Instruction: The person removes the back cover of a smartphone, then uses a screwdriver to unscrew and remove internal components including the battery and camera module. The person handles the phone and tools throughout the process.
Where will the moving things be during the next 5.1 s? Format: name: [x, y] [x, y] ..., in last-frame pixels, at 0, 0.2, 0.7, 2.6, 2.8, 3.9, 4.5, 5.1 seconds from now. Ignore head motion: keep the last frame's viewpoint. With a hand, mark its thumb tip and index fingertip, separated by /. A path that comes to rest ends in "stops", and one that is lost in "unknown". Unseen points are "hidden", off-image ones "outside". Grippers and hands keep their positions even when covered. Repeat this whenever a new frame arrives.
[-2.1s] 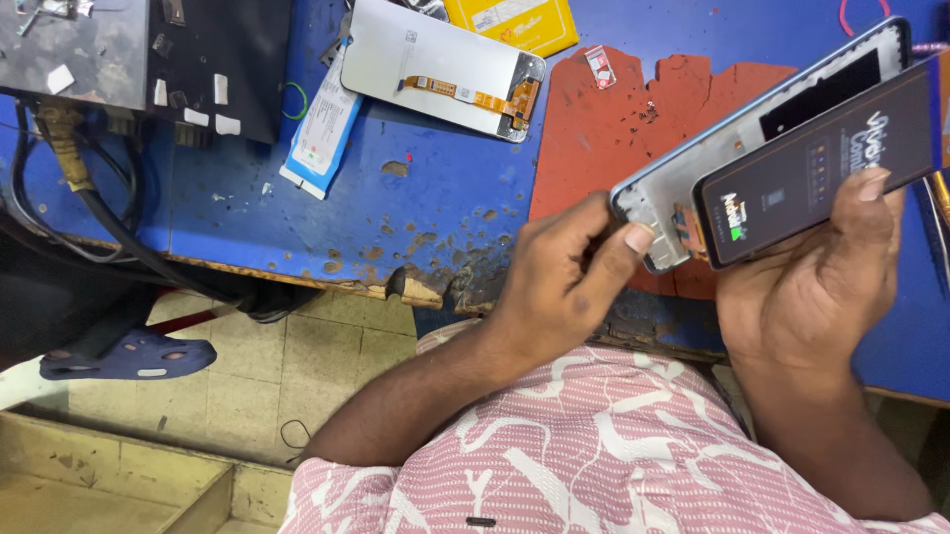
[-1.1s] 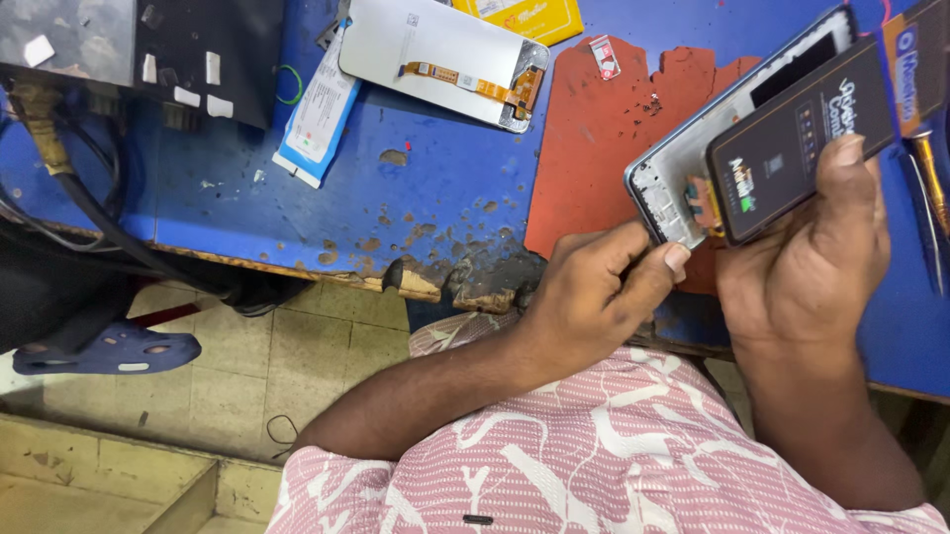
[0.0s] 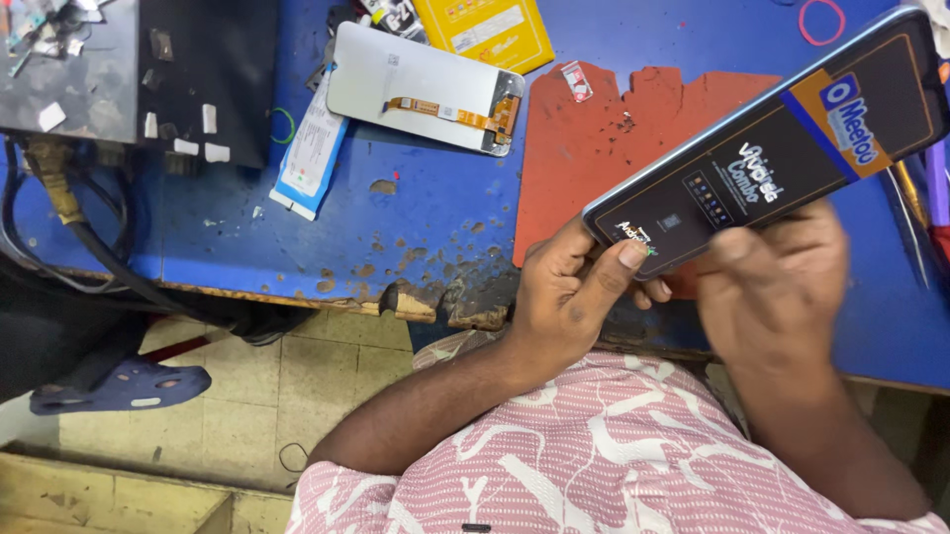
smartphone body with exposed battery: [757, 145] [759, 147] [673, 212] [735, 138] [769, 189] [655, 228] stops
black replacement screen with printed film: [769, 151] [770, 151] [675, 212] [738, 135] [769, 189] hidden hidden hidden
left hand: [633, 253]/[648, 242] [632, 251]/[651, 236] [539, 123]/[514, 66] unknown
right hand: [729, 228]/[745, 175] [704, 216]/[718, 208] [643, 278]/[641, 243] [723, 249]/[757, 203] [761, 255]/[810, 216] [693, 271]/[708, 219] [678, 279]/[694, 217] [724, 229]/[745, 205]

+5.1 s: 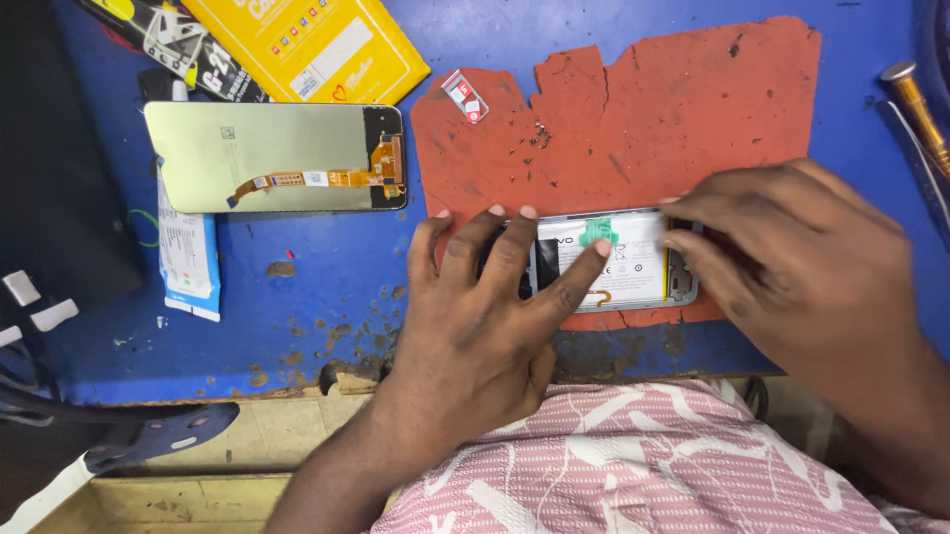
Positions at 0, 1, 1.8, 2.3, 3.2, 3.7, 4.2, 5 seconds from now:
smartphone body with exposed battery: [586, 263] [579, 262] [607, 262] [609, 268] [589, 270] [588, 268] stops
left hand: [540, 331]/[600, 250] [571, 241]/[571, 215] [580, 223]/[595, 196] [577, 282]/[601, 224] [562, 309]/[572, 243] [564, 315]/[565, 242] [552, 308]/[571, 231] [584, 320]/[566, 233]
right hand: [671, 244]/[690, 213] [638, 263]/[669, 216] [640, 273]/[673, 217] [644, 275]/[631, 227] [643, 299]/[618, 238] [627, 301]/[615, 235] [637, 290]/[617, 232] [647, 294]/[640, 246]

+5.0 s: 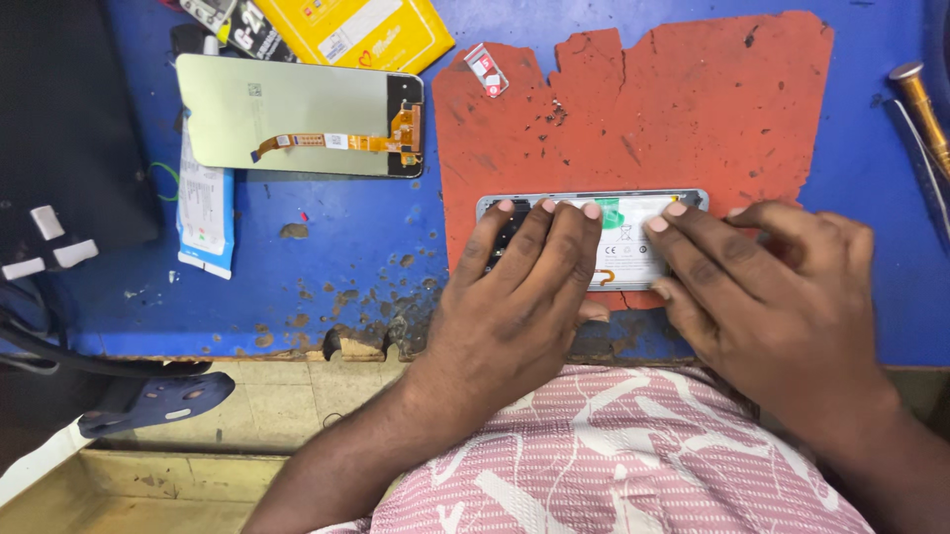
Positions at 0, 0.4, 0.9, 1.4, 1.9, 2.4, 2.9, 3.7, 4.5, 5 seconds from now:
slim gold screwdriver: hidden hidden hidden hidden hidden hidden hidden [817, 38] [683, 132] [682, 161]
left hand: [596, 299]/[584, 211] [595, 299]/[588, 213] [600, 295]/[589, 199] [590, 310]/[563, 206] [581, 294]/[558, 213] [583, 295]/[551, 206] [486, 266]/[503, 236] [509, 303]/[476, 189] [528, 309]/[472, 179] [534, 311]/[485, 179]
right hand: [661, 277]/[657, 228] [824, 228]/[818, 216] [683, 290]/[706, 214] [632, 293]/[629, 216] [603, 298]/[606, 215] [623, 293]/[636, 213] outside [842, 35]/[803, 39] [658, 158]/[723, 107] [660, 179]/[735, 133]

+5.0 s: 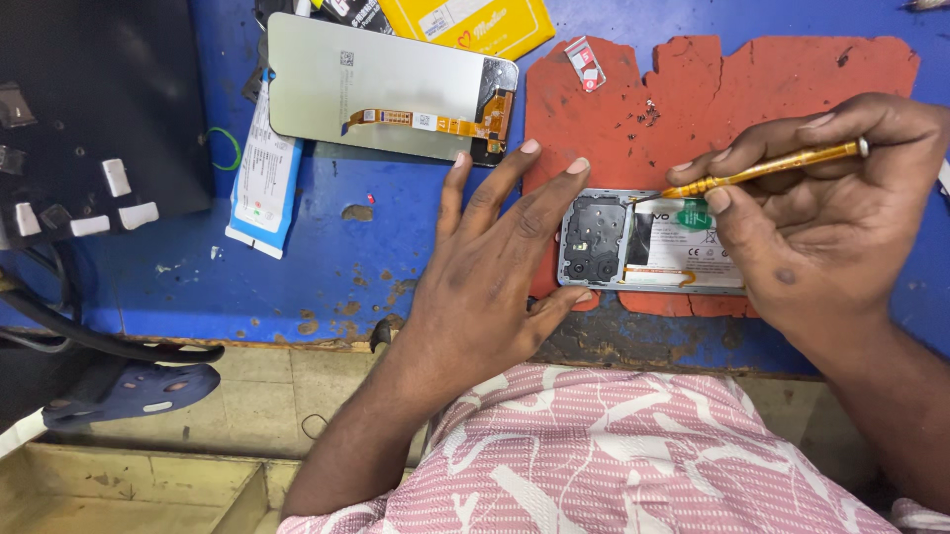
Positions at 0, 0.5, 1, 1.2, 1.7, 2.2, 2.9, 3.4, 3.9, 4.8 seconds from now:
slim gold screwdriver: [754, 172] [749, 170] [752, 166] [745, 176] [690, 219] [694, 222] [700, 227] [765, 74] [752, 85] [738, 219]
left hand: [591, 305]/[581, 168] [589, 307]/[607, 198] [600, 309]/[618, 218] [598, 299]/[596, 192] [596, 303]/[582, 178] [592, 301]/[572, 176] stops
right hand: [726, 188]/[813, 149] [719, 184]/[798, 151] [722, 185]/[807, 145] [717, 190]/[799, 157] [664, 239]/[702, 205] [652, 235]/[648, 204] [639, 231]/[652, 192] [722, 102]/[819, 44] [709, 108]/[802, 60] [702, 231]/[783, 186]

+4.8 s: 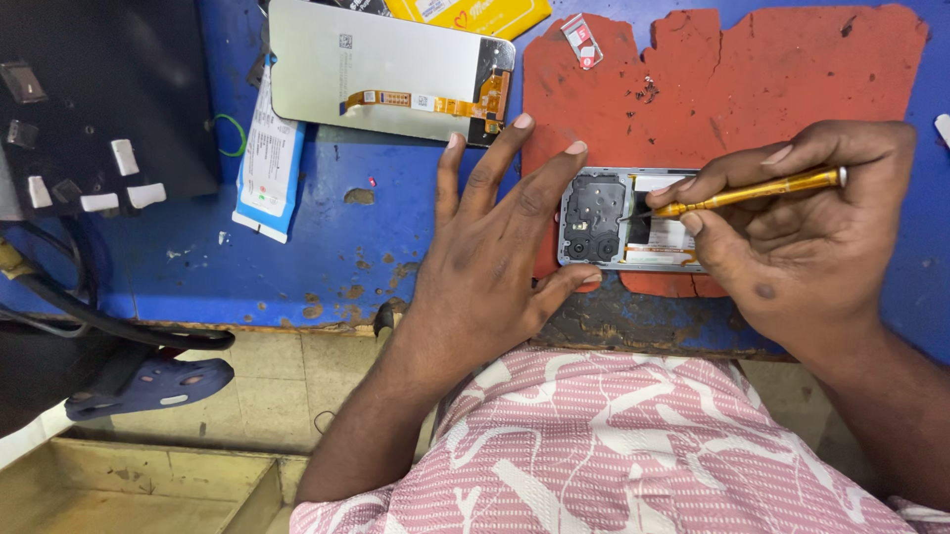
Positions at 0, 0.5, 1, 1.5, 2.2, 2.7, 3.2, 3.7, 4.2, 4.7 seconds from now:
slim gold screwdriver: [739, 194] [679, 236] [664, 220] [661, 220] [787, 45] [760, 60] [759, 220] [732, 241] stops
right hand: [703, 209]/[785, 158] [664, 255]/[681, 237] [626, 254]/[650, 223] [633, 265]/[642, 222] [741, 67]/[837, 12] [719, 80]/[812, 35] [718, 224]/[793, 179] [700, 252]/[774, 211] stops

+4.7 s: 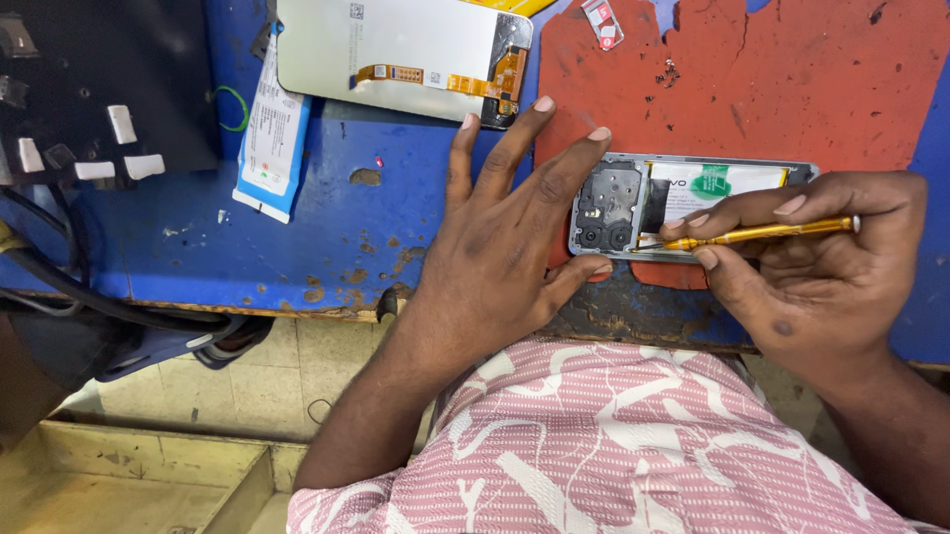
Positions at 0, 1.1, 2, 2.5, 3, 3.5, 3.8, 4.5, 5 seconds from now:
smartphone body with exposed battery: [692, 209] [681, 207] [689, 206] [681, 210] [686, 211] [674, 210] [670, 210] [669, 210] [651, 219]
slim gold screwdriver: [750, 234] hidden hidden [790, 88] outside [733, 109] [708, 119] [703, 119] [642, 150]
left hand: [608, 277]/[596, 140] [600, 267]/[590, 138] [605, 267]/[593, 134] [605, 273]/[593, 138] [607, 274]/[593, 132] [605, 275]/[582, 132] [602, 276]/[583, 130] [606, 277]/[582, 129] [603, 276]/[554, 110]
right hand: [715, 245]/[796, 205] [653, 289]/[673, 277] [651, 304]/[653, 278] [730, 137]/[782, 83] [733, 36]/outside [687, 122]/[780, 77] [667, 136]/[753, 84] [667, 138]/[740, 81] [609, 182]/[632, 135]

